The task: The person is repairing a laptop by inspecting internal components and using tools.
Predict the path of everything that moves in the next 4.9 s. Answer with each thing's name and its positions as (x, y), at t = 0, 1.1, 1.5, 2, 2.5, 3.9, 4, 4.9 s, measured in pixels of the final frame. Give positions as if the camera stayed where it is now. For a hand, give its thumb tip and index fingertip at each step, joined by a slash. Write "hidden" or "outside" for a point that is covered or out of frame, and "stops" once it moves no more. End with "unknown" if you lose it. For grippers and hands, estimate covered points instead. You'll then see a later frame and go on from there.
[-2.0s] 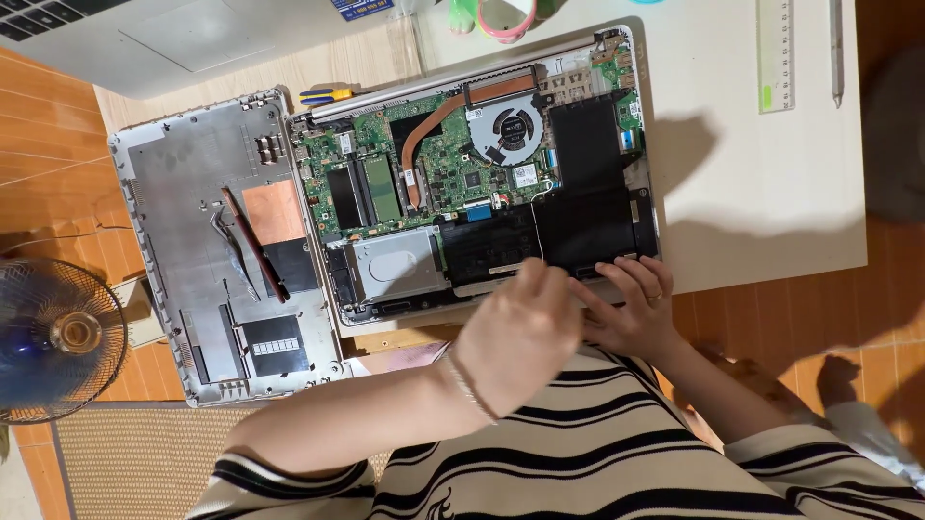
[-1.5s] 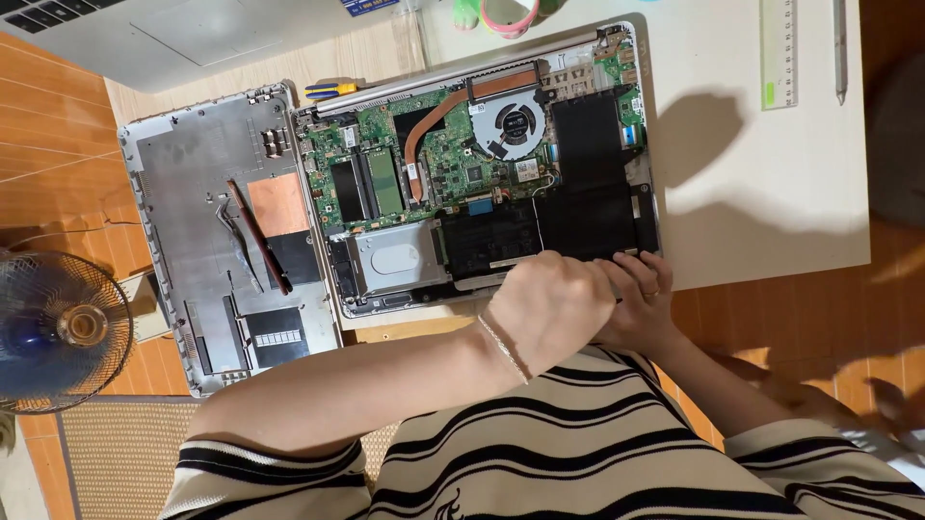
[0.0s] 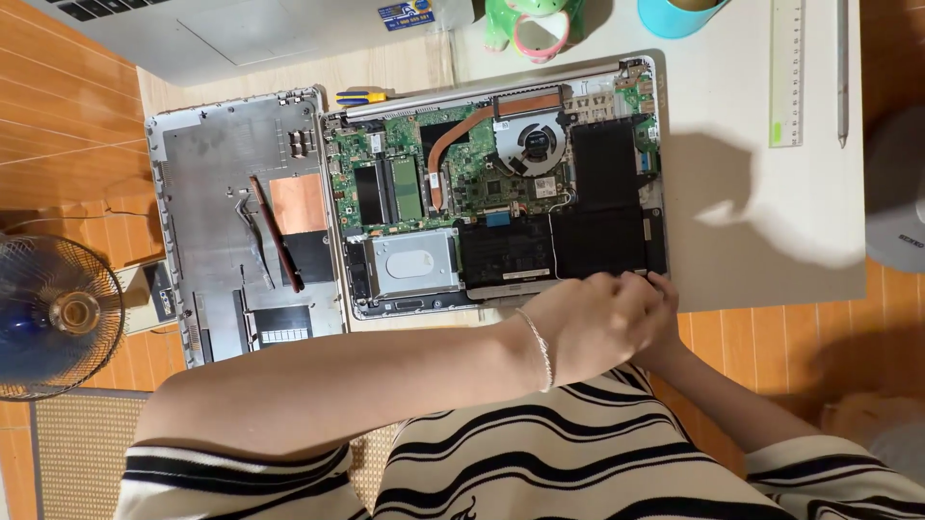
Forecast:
red and yellow screwdriver: hidden hidden hidden hidden hidden (449, 184) (460, 166) (492, 65)
green frog-shaped brush holder: (535, 22) (535, 22) (535, 22) (535, 22) (535, 22) outside outside outside
left hand: (629, 329)/(662, 297) (617, 335)/(631, 310) (571, 362)/(582, 343) (622, 330)/(635, 316) (608, 322)/(623, 315) (445, 195)/(425, 186) (451, 181)/(433, 169) (505, 81)/(483, 62)
right hand: (585, 317)/(596, 286) (594, 316)/(603, 286) (585, 320)/(596, 289) (587, 329)/(596, 301) (583, 325)/(587, 300) (542, 11)/outside (543, 16)/outside (549, 33)/outside

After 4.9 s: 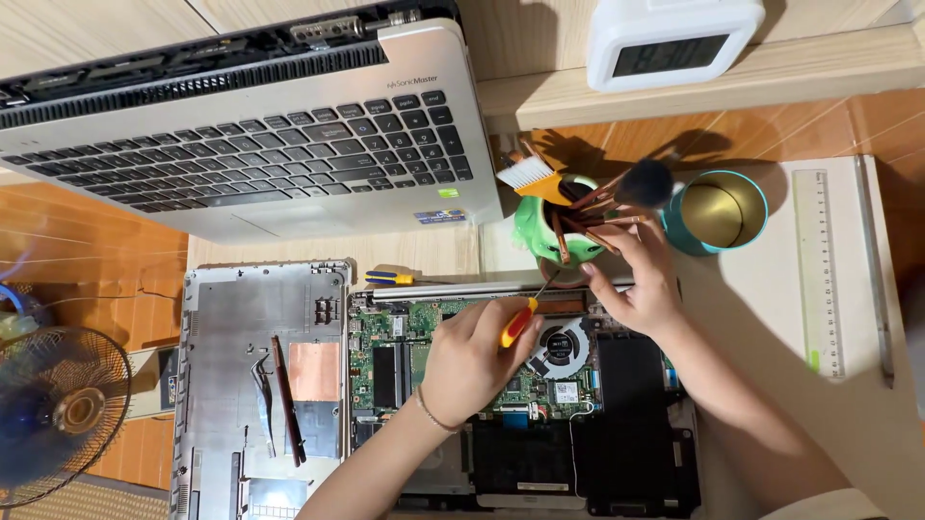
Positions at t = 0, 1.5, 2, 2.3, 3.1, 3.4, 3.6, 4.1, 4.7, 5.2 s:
red and yellow screwdriver: (529, 308) (536, 296) (527, 299) (520, 297) (489, 282) (493, 285) (495, 285) (498, 286) (493, 287) (502, 291)
left hand: (540, 323)/(521, 305) (546, 308)/(526, 294) (526, 308)/(511, 297) (518, 304)/(504, 293) (473, 285)/(474, 281) (478, 290)/(478, 286) (479, 290)/(478, 286) (487, 290)/(485, 286) (479, 290)/(478, 286) (494, 297)/(487, 289)
right hand: (586, 264)/(594, 229) (583, 264)/(592, 227) (592, 255)/(593, 229) (592, 254)/(592, 226) (583, 271)/(618, 229) (566, 269)/(600, 264) (572, 264)/(600, 267) (569, 267)/(578, 250) (566, 266)/(574, 250) (573, 269)/(578, 253)

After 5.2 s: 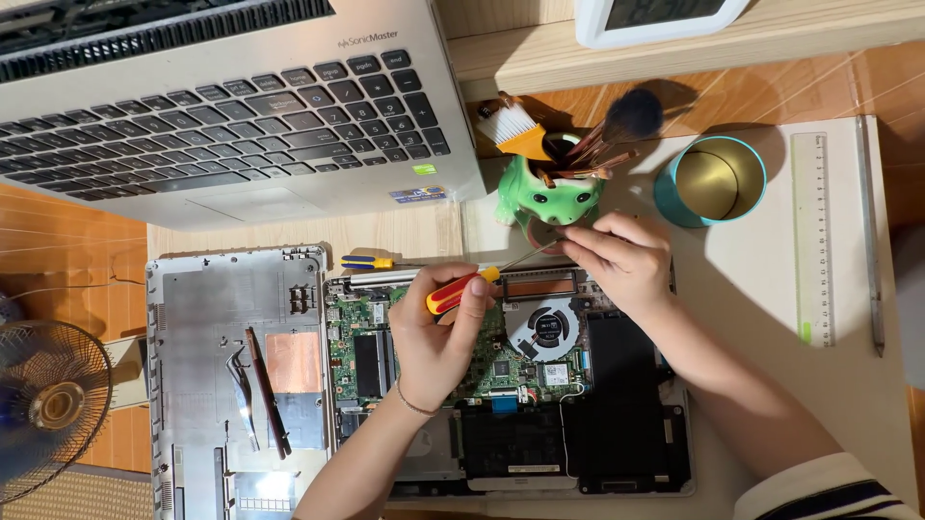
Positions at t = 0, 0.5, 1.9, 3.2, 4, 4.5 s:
red and yellow screwdriver: (490, 274) (497, 278) (574, 370) (441, 399) (397, 410) (404, 400)
tiny screw: hidden hidden (663, 381) hidden hidden (494, 379)
left hand: (481, 282)/(474, 273) (492, 288)/(477, 278) (555, 363)/(559, 360) (411, 401)/(426, 392) (361, 410)/(380, 403) (369, 398)/(388, 392)
right hand: (567, 244)/(572, 227) (573, 243)/(578, 227) (659, 300)/(662, 290) (664, 328)/(661, 309) (600, 416)/(582, 382) (614, 410)/(580, 378)

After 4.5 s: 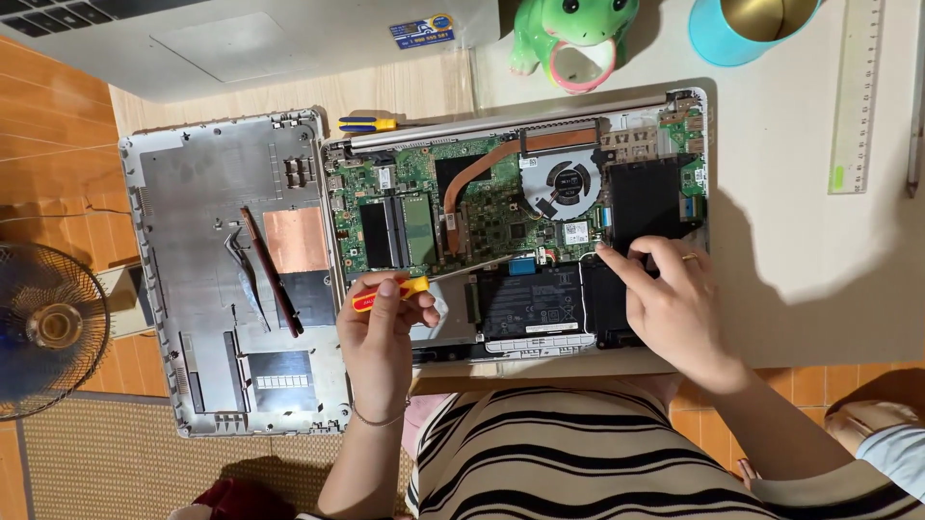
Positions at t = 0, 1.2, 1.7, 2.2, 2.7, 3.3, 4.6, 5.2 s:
red and yellow screwdriver: (422, 283) (354, 314) (305, 319) (315, 310) (329, 282) (370, 244) (456, 204) (464, 213)
tiny screw: (516, 254) (449, 268) (407, 257) (417, 251) (427, 238) (484, 210) hidden hidden
left hand: (384, 283)/(403, 277) (307, 323)/(329, 314) (251, 338)/(277, 322) (262, 324)/(288, 313) (278, 293)/(303, 280) (318, 248)/(341, 239) (413, 202)/(433, 200) (423, 210)/(441, 208)
right hand: (637, 282)/(603, 252) (632, 286)/(607, 270) (702, 297)/(695, 280) (677, 289)/(673, 274) (469, 284)/(460, 242) (613, 214)/(608, 200) (677, 202)/(684, 108) (685, 239)/(690, 99)

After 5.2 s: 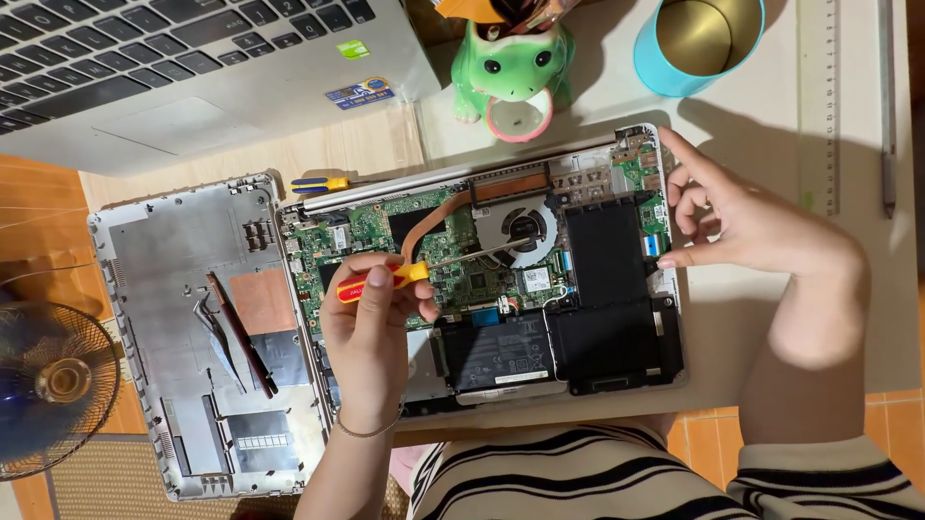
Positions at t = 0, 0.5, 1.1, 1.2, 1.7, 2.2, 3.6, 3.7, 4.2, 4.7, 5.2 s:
red and yellow screwdriver: (422, 269) (477, 269) (530, 276) (526, 275) (480, 281) (456, 282) (532, 272) (551, 272) (579, 262) stops
tiny screw: hidden (594, 250) (639, 269) (636, 268) (591, 266) hidden (652, 267) (659, 272) hidden hidden hidden
left hand: (377, 272)/(399, 265) (432, 268)/(448, 261) (494, 269)/(504, 267) (491, 268)/(501, 266) (439, 280)/(456, 274) (417, 280)/(435, 274) (493, 265)/(505, 263) (516, 264)/(526, 262) (554, 251)/(561, 253) (562, 247)/(566, 250) (564, 247)/(567, 250)
right hand: (664, 269)/(656, 125) (660, 265)/(640, 138) (662, 254)/(640, 136) (662, 252)/(643, 137) (653, 219)/(651, 133) (639, 209)/(618, 179) (683, 193)/(682, 166) (677, 202)/(681, 179) (672, 227)/(675, 210) (671, 262)/(674, 246) (661, 269)/(676, 252)

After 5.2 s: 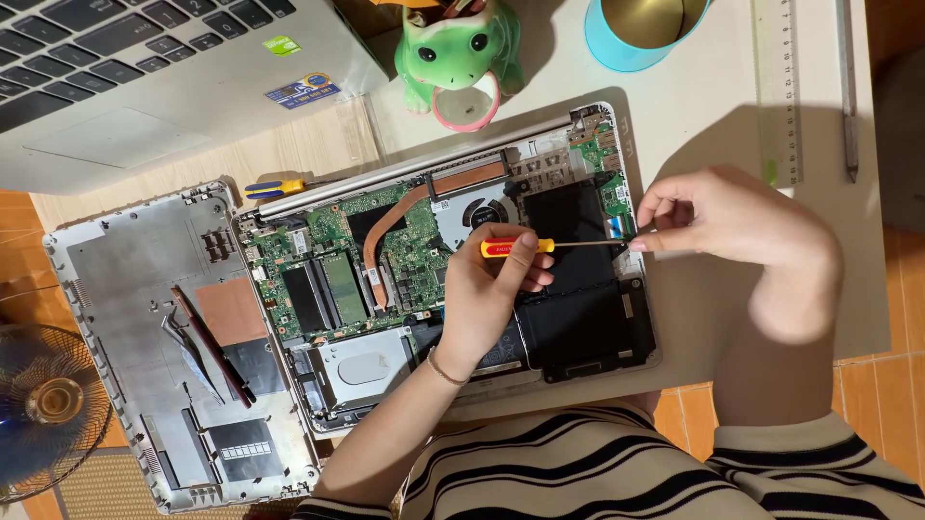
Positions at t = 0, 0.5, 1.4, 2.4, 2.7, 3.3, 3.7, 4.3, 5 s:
red and yellow screwdriver: (549, 246) (523, 255) (611, 258) hidden hidden hidden hidden hidden hidden
left hand: (528, 237)/(533, 240) (507, 266)/(505, 251) (605, 277)/(586, 276) (688, 298)/(700, 289) (709, 297)/(734, 282) (679, 305)/(700, 290) (690, 280)/(701, 274) (678, 301)/(699, 294) (708, 300)/(724, 280)
right hand: (631, 250)/(646, 231) (625, 250)/(644, 233) (595, 199)/(629, 190) (597, 198)/(636, 184) (597, 197)/(635, 181) (596, 199)/(635, 183) (650, 166)/(639, 166) (711, 239)/(743, 188) (670, 250)/(713, 223)

